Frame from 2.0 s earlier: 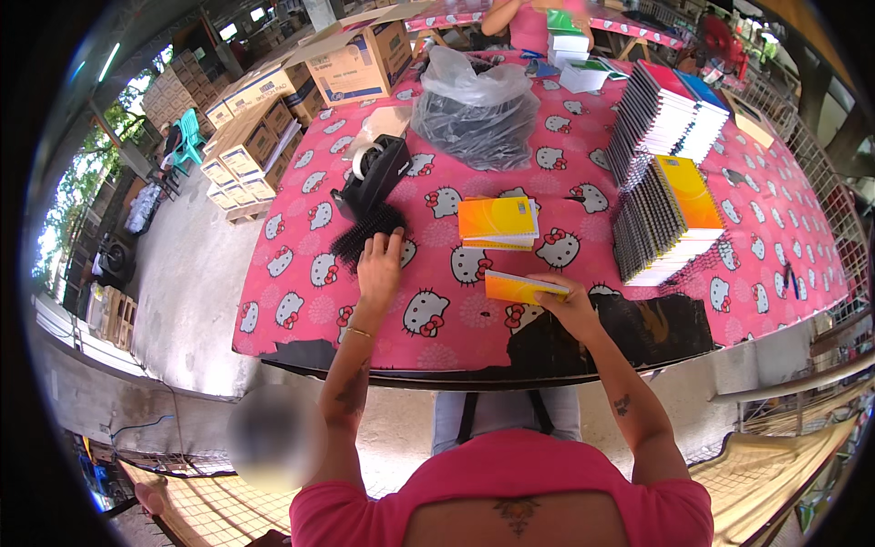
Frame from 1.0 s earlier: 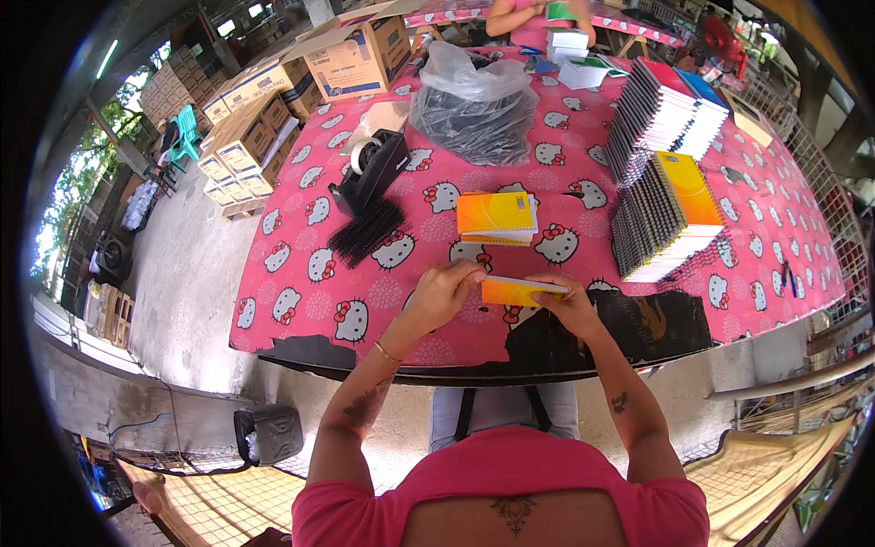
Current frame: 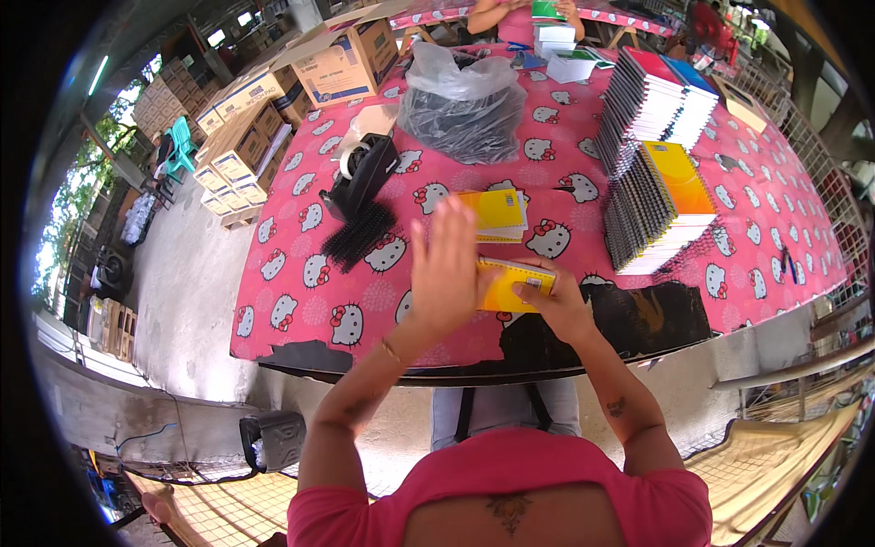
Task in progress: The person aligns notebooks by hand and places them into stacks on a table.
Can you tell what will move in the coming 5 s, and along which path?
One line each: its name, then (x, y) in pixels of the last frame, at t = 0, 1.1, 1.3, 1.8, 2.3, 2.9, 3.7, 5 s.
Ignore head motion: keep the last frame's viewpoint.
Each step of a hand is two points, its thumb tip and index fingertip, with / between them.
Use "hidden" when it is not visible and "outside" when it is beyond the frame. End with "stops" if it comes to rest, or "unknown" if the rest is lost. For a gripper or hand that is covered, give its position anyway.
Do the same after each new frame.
yellow-orange notebook: (513, 286) (498, 283) (499, 285) (511, 295) (511, 291) (550, 247) (676, 175) (676, 175)
yellow-orange notebook: (489, 209) (489, 209) (489, 209) (489, 209) (489, 209) (489, 209) (489, 209) (511, 292)
black spiral coil: (506, 263) (499, 277) (504, 281) hidden hidden (554, 244) (657, 177) (657, 177)
left hand: (498, 270)/(464, 214) (534, 310)/(514, 255) (540, 302)/(521, 247) (523, 292)/(524, 283) (524, 293)/(525, 278) (541, 252)/(550, 236) (613, 192)/(631, 172) (374, 247)/(371, 243)
right hand: (516, 288)/(513, 267) (510, 296)/(499, 284) (511, 297)/(502, 283) (528, 300)/(529, 287) (532, 298)/(531, 286) (588, 266)/(603, 245) (711, 227)/(728, 199) (520, 300)/(522, 283)

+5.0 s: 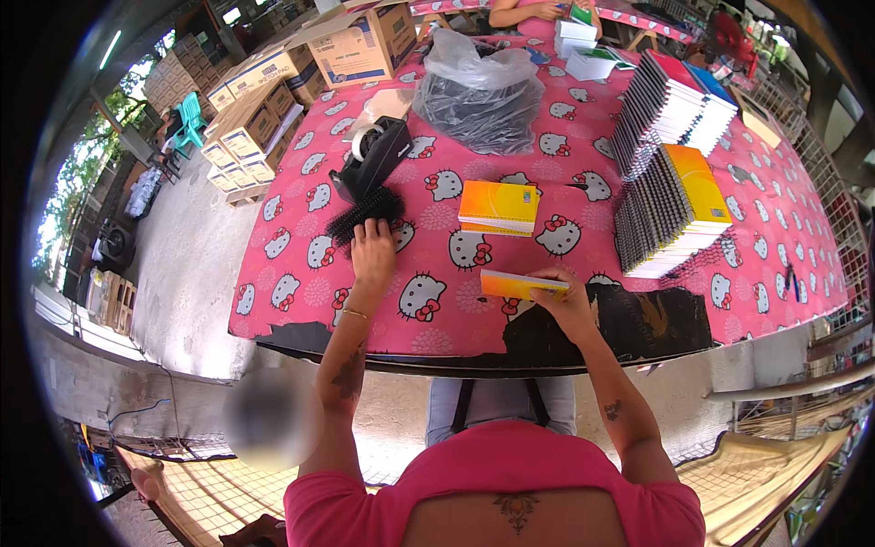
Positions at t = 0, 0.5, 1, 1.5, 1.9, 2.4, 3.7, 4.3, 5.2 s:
yellow-orange notebook: (522, 286) (522, 285) (522, 284) (522, 299) (528, 283) (540, 286) (523, 283) (518, 285) (627, 235)
black spiral coil: hidden (382, 223) (465, 269) (472, 278) (494, 253) (532, 261) (527, 272) (563, 261) (640, 236)
left hand: (387, 229)/(383, 225) (401, 229)/(398, 213) (466, 276)/(467, 260) (482, 290)/(484, 273) (512, 309)/(493, 257) (529, 336)/(525, 274) (555, 332)/(543, 274) (548, 289)/(549, 274) (638, 244)/(634, 221)
right hand: (530, 294)/(533, 277) (531, 291)/(528, 278) (530, 291)/(527, 278) (535, 301)/(529, 288) (539, 288)/(535, 275) (550, 288)/(543, 278) (534, 290)/(530, 279) (535, 296)/(537, 280) (630, 287)/(663, 223)

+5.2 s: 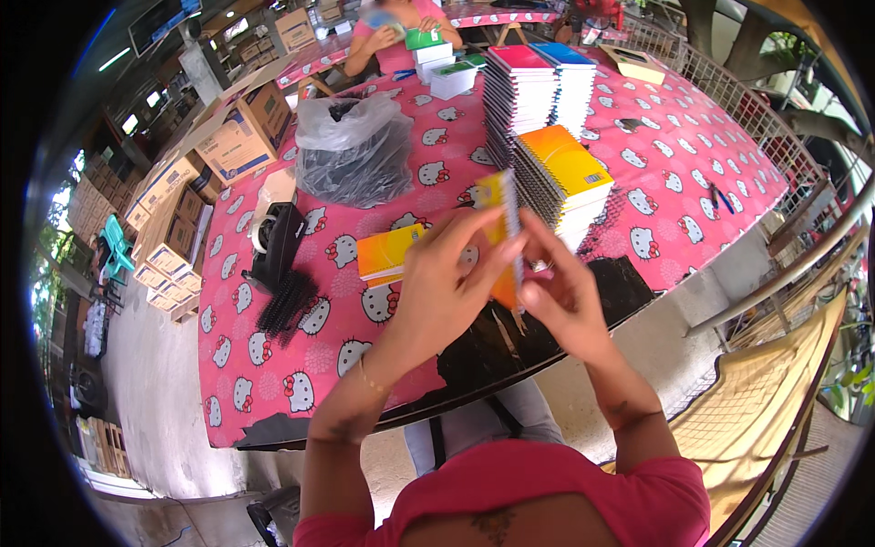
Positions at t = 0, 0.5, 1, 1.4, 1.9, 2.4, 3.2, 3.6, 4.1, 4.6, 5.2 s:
yellow-orange notebook: (500, 239) (572, 156) stops
yellow-orange notebook: (391, 249) (391, 249) (392, 249) (457, 310) (451, 309) (452, 310) (448, 314) (449, 307) (448, 309) stops
black spiral coil: (513, 235) (551, 165) (543, 164) stops
black spiral coil: hidden hidden hidden hidden (368, 323) (393, 313) (412, 301) (431, 288) (441, 289) (438, 289) (448, 302)
left hand: (508, 246)/(501, 224) (556, 112)/(549, 98) (389, 277)/(393, 264) (351, 299)/(346, 285) (378, 325)/(377, 312) (398, 322)/(392, 311) (426, 315)/(401, 280) (449, 343)/(414, 299) (459, 355)/(430, 307) (475, 348)/(440, 299) (458, 309)/(452, 292)
right hand: (515, 290)/(529, 214) (602, 150)/(594, 129) (470, 301)/(464, 285) (472, 310)/(472, 288) (462, 311)/(454, 299) (462, 312)/(453, 301) (457, 316)/(446, 301) (458, 308)/(448, 290) (457, 312)/(446, 296) (451, 311)/(439, 286) (456, 316)/(451, 305)

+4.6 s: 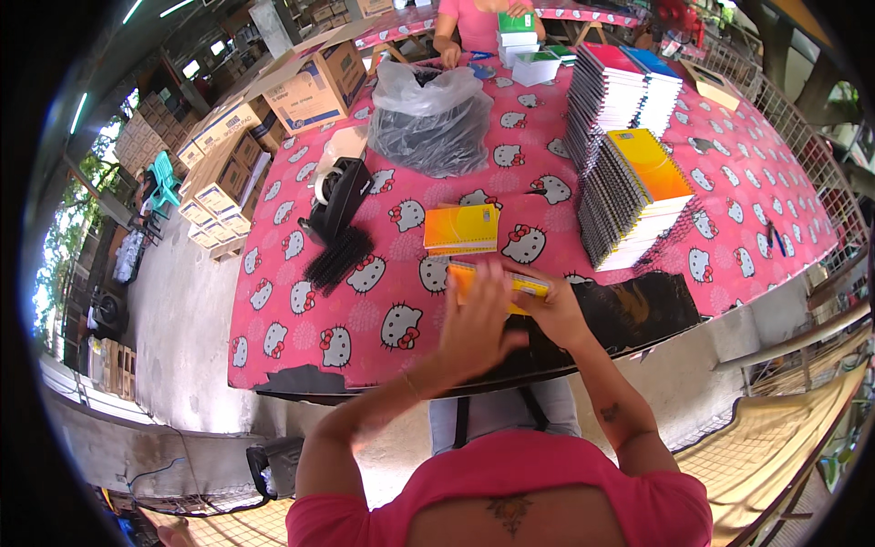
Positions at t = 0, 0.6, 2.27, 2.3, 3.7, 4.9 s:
yellow-orange notebook: (499, 287) (498, 289) (654, 162) stops
yellow-orange notebook: (461, 226) (461, 226) (461, 226) (461, 226) (504, 296) (505, 300)
black spiral coil: (500, 271) (507, 285) (633, 164) stops
black spiral coil: hidden hidden hidden hidden (421, 284) (452, 289)
left hand: (526, 336)/(502, 280) (516, 294)/(514, 276) (605, 163)/(626, 151) (599, 163)/(619, 149) (438, 288)/(434, 282) (462, 293)/(462, 277)
right hand: (510, 294)/(502, 267) (510, 300)/(507, 289) (676, 206)/(699, 176) (682, 210)/(706, 179) (513, 298)/(506, 284) (517, 303)/(512, 290)

